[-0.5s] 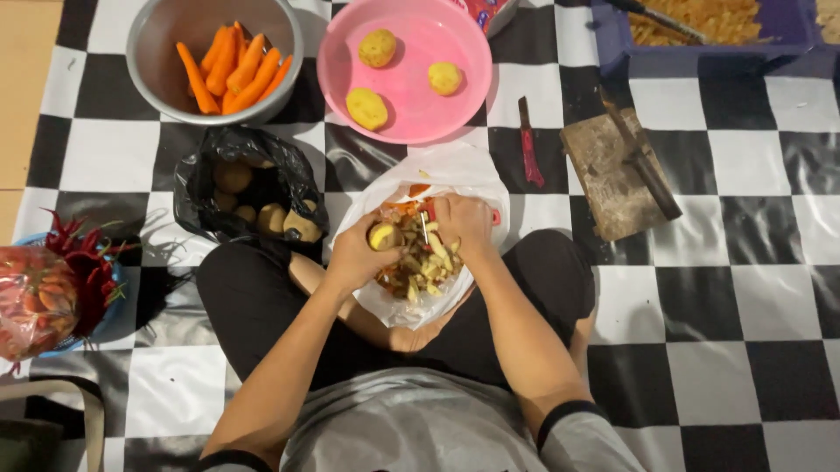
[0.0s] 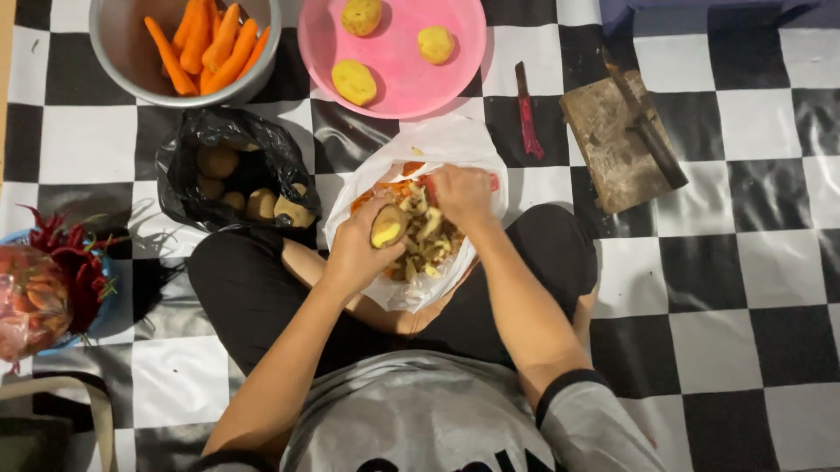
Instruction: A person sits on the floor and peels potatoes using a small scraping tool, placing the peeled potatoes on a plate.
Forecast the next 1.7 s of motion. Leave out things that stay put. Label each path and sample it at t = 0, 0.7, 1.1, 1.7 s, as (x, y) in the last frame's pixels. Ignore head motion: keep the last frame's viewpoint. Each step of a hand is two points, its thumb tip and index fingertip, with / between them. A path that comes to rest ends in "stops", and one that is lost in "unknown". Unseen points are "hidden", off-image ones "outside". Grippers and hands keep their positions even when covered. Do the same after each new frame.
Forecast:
partly peeled potato: (387, 227) (383, 227) (372, 227) (361, 215)
red vegetable peeler: (429, 190) (409, 210) (421, 211) (420, 209)
left hand: (403, 245)/(389, 201) (399, 244)/(388, 195) (397, 248)/(381, 202) (370, 215)/(362, 196)
right hand: (428, 182)/(439, 192) (409, 184)/(419, 200) (424, 181)/(436, 200) (425, 180)/(427, 201)

